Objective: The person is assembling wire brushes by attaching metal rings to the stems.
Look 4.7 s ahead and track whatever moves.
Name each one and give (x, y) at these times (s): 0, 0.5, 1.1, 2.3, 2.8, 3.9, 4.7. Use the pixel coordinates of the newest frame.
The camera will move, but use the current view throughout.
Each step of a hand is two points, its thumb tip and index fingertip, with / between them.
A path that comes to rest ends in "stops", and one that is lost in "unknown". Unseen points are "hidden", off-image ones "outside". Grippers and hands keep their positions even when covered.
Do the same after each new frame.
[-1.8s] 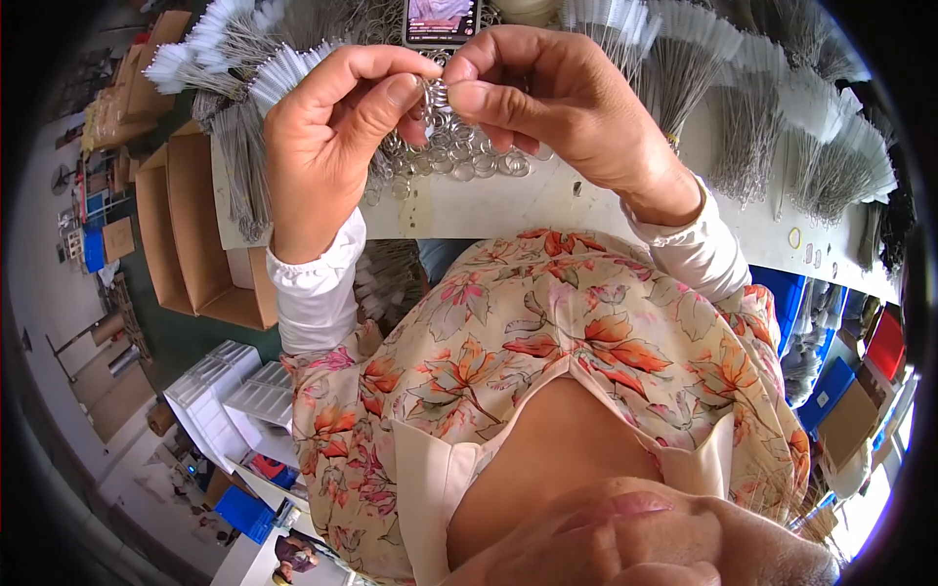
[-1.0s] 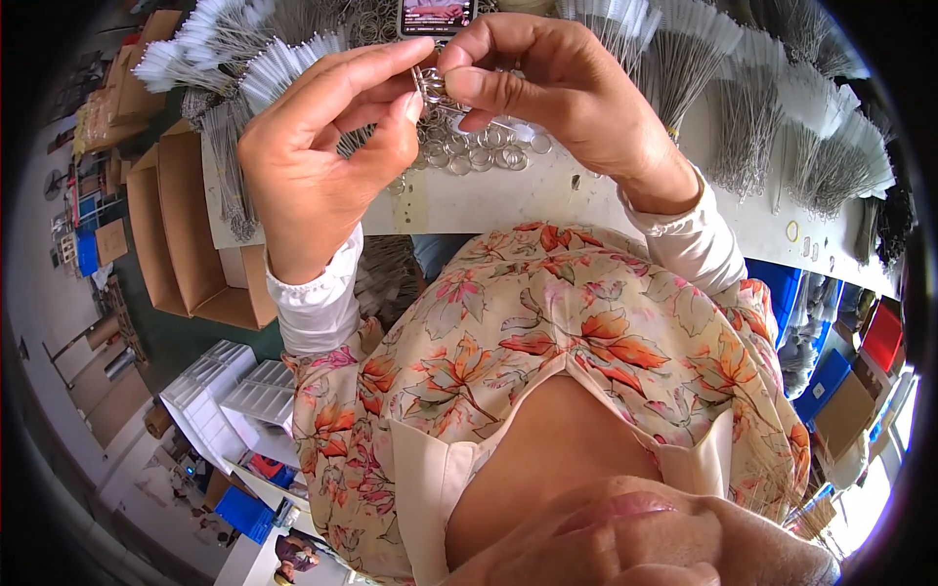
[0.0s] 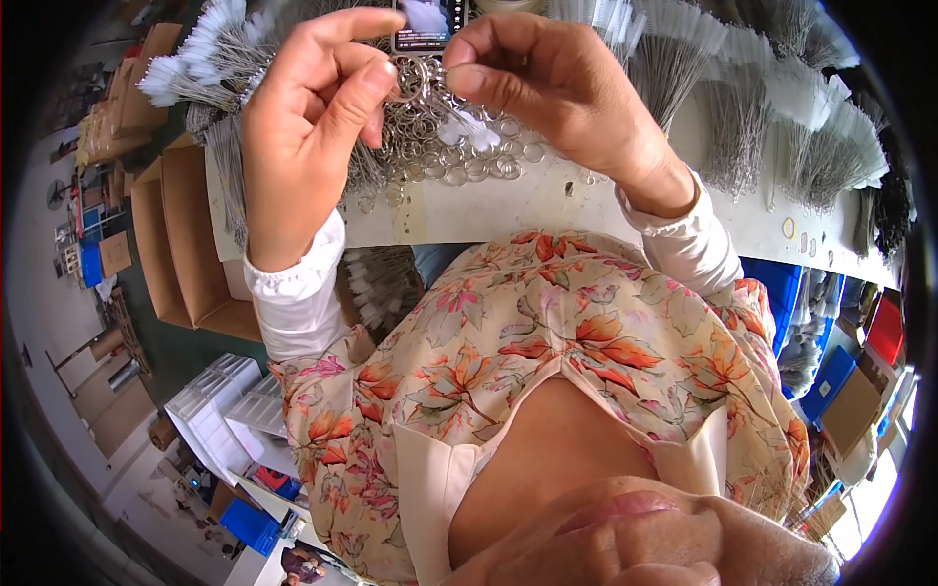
bunch of white-bristled wire brushes: (451, 108) (472, 113) (404, 89) (368, 302) hidden hidden hidden
metal split ring: (407, 79) (431, 92) (297, 30) hidden hidden hidden hidden
left hand: (385, 61)/(399, 58) (417, 86)/(436, 67) (244, 48)/(280, 13) (399, 274)/(394, 268) (284, 276)/(299, 260) outside outside
right hand: (454, 87)/(442, 73) (471, 87)/(463, 82) (488, 57)/(479, 46) (477, 225)/(476, 220) (472, 226)/(468, 220) outside unknown

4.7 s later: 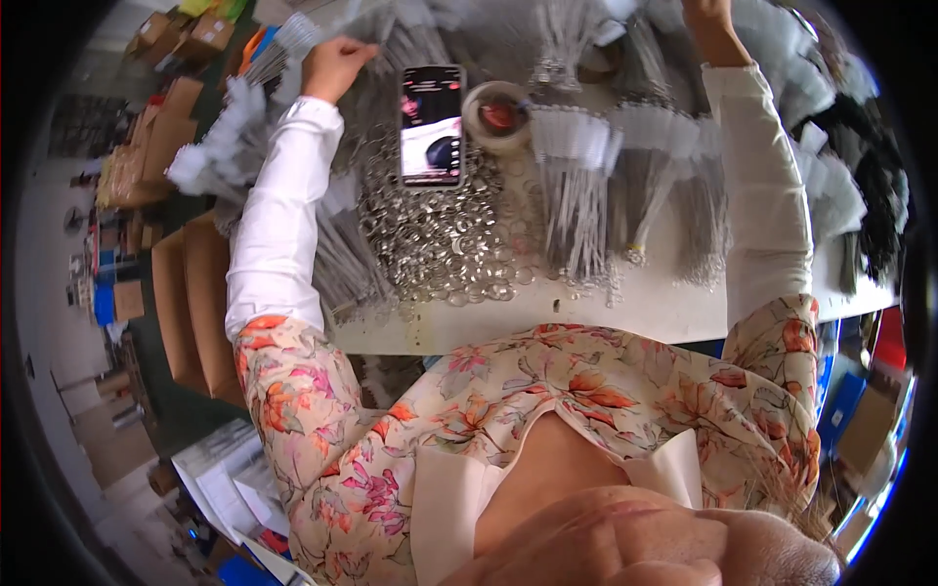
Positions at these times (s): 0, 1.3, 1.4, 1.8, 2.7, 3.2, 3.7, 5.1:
single white-bristled wire brush: hidden (236, 245) (250, 280) (291, 302) (456, 238) hidden hidden hidden
bunch of white-bristled wire brushes: hidden hidden hidden hidden (488, 231) (561, 284) (645, 289) (530, 282)
left hand: (373, 48)/(360, 51) (247, 275)/(269, 249) (266, 305)/(290, 283) (299, 317)/(324, 308) (463, 264)/(456, 250) (525, 339)/(475, 202) (516, 282)/(514, 265) (482, 250)/(489, 245)
right hand: outside outside outside (718, 9)/(725, 8) (495, 229)/(471, 218) (504, 292)/(495, 280) (580, 305)/(582, 302) (504, 289)/(500, 281)

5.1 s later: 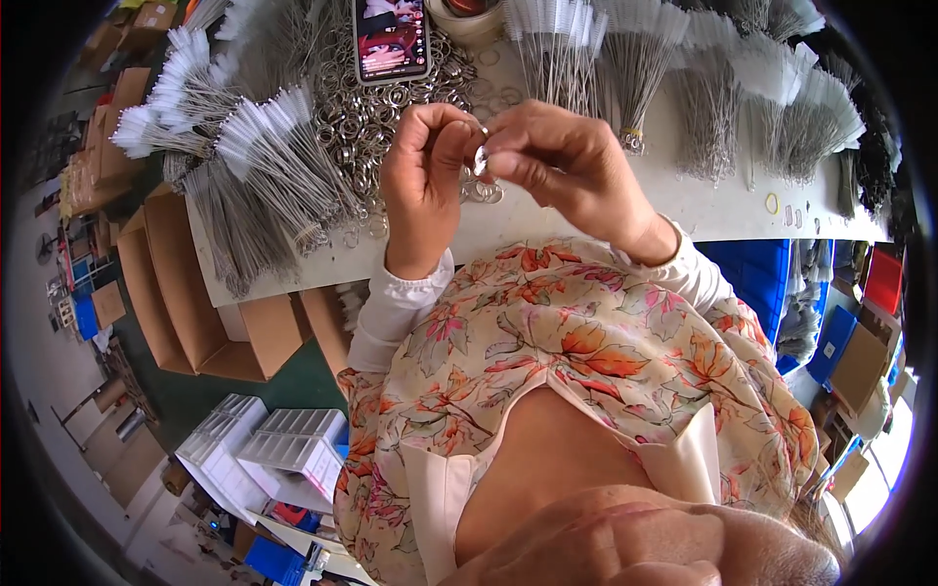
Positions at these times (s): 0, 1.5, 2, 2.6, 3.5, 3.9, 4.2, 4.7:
bunch of white-bristled wire brushes: (528, 161) (472, 168) (655, 198) (652, 216) (613, 206) (537, 174) (532, 168) (536, 188)
metal split ring: (478, 138) (407, 156) (428, 163) (494, 214) stops
metal split ring: hidden hidden hidden hidden (461, 175) (487, 155) (484, 151) (479, 161)
left hand: (463, 128)/(471, 125) (409, 165)/(405, 131) (419, 161)/(425, 146) (496, 214)/(491, 205) (467, 165)/(459, 162) (475, 141)/(483, 163) (471, 139)/(476, 141) (471, 154)/(473, 142)
right hand: (495, 171)/(489, 162) (447, 169)/(442, 172) (555, 206)/(562, 198) (568, 220)/(573, 213) (537, 204)/(540, 196) (506, 172)/(505, 167) (498, 161)/(493, 165) (497, 189)/(494, 183)

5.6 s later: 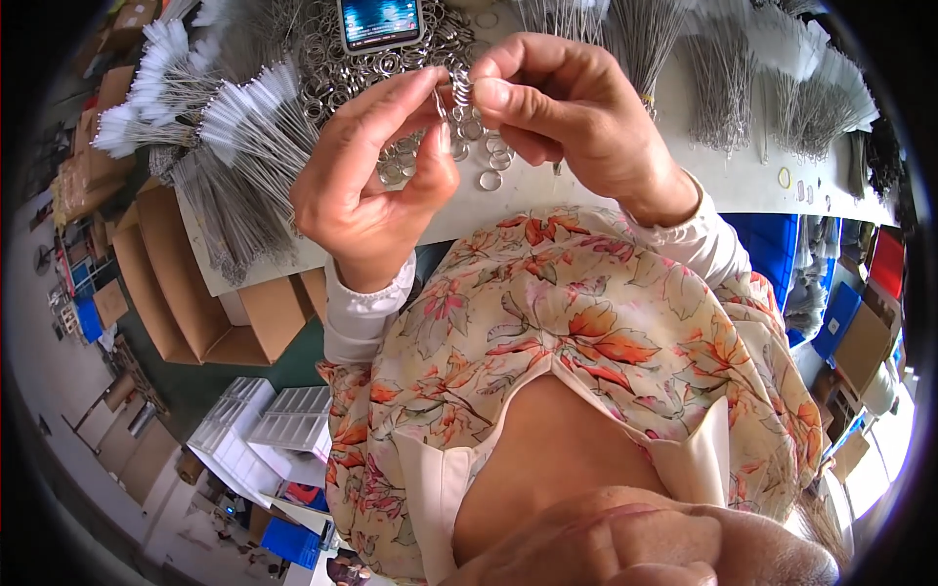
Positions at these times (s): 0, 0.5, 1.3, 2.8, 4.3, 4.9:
bunch of white-bristled wire brushes: (491, 111) (492, 126) (595, 184) (576, 181) stops
few white-bristled wire brushes: hidden hidden hidden (194, 194) (205, 139) (252, 146)
left hand: (435, 116)/(417, 73) (428, 109)/(438, 62) (228, 205)/(224, 209) (239, 203)/(235, 188) (233, 159)/(243, 138) (268, 160)/(294, 142)
right hand: (480, 89)/(468, 104) (463, 116)/(467, 119) (523, 186)/(519, 180) (571, 26)/(581, 18) (784, 56)/(779, 62) (831, 93)/(830, 86)

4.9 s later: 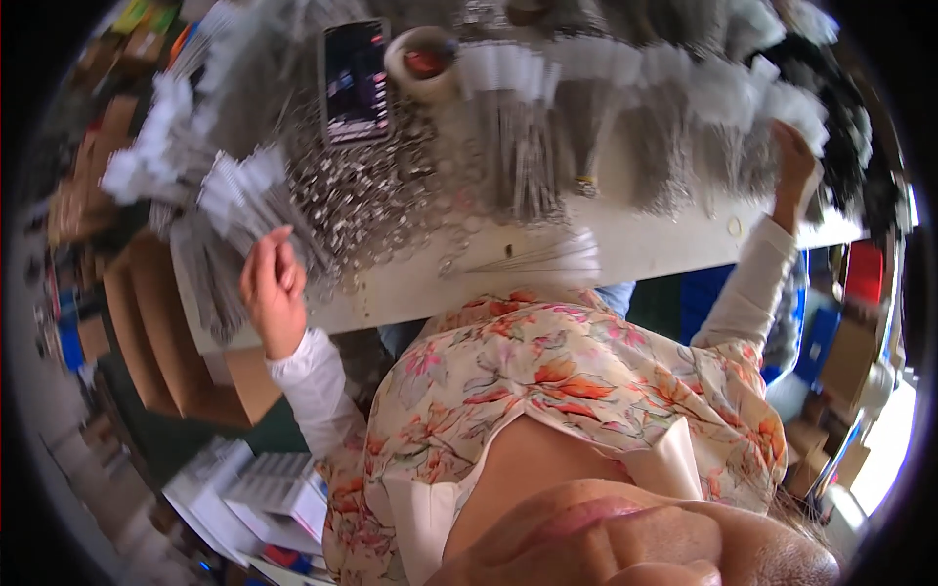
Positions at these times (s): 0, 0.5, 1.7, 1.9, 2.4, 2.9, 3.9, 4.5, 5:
few white-bristled wire brushes: (246, 229) (345, 151) (417, 138) (420, 142) (428, 151) (434, 151) hidden hidden hidden
bunch of white-bristled wire brushes: hidden (609, 53) (489, 99) (484, 103) (480, 111) (503, 114) (467, 136) (486, 264) (551, 264)
left hand: (260, 244)/(283, 229) (407, 201)/(412, 173) (427, 190)/(447, 192) (427, 196)/(447, 198) (434, 199)/(453, 192) (441, 203)/(455, 196) (461, 177)/(470, 168) (506, 203)/(510, 178) (531, 295)/(515, 182)
right hand: (779, 128)/(778, 121) (612, 91)/(573, 87) (442, 112)/(439, 111) (437, 129)/(436, 130) (435, 150)/(443, 146) (442, 150)/(458, 146) (464, 149)/(429, 144) (559, 105)/(521, 99) (510, 243)/(496, 236)

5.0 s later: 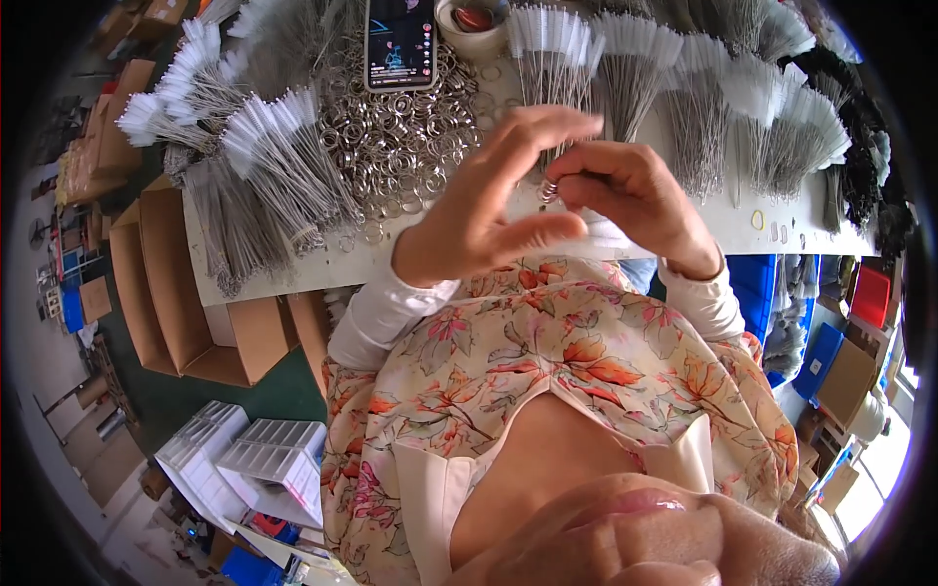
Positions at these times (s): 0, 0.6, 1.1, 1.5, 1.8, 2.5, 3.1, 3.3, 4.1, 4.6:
bunch of white-bristled wire brushes: (589, 234) (589, 234) (579, 237) (593, 231) (578, 243) (509, 249) (515, 217) (526, 184) (533, 219) (352, 288)
metal split ring: hidden hidden (481, 219) (489, 197) (483, 204) (439, 164) (425, 122) (443, 133) (414, 159) (358, 141)
bunch of white-bristled wire brushes: (601, 217) (719, 230) (608, 224) hidden hidden hidden hidden hidden hidden hidden
left hand: (586, 240)/(579, 125) (499, 200)/(481, 182) (475, 217)/(462, 220) (472, 195)/(483, 185) (464, 205)/(484, 191) (432, 174)/(424, 131) (413, 135)/(422, 90) (433, 124)/(439, 105) (386, 137)/(410, 126) (309, 144)/(351, 131)
right hand: (562, 191)/(547, 183) (649, 210)/(650, 210) (534, 226)/(534, 219) (513, 222)/(509, 213) (513, 224)/(506, 222) (486, 159)/(469, 171) (455, 151)/(448, 152) (470, 141)/(461, 143) (458, 171)/(445, 169) (397, 176)/(388, 165)

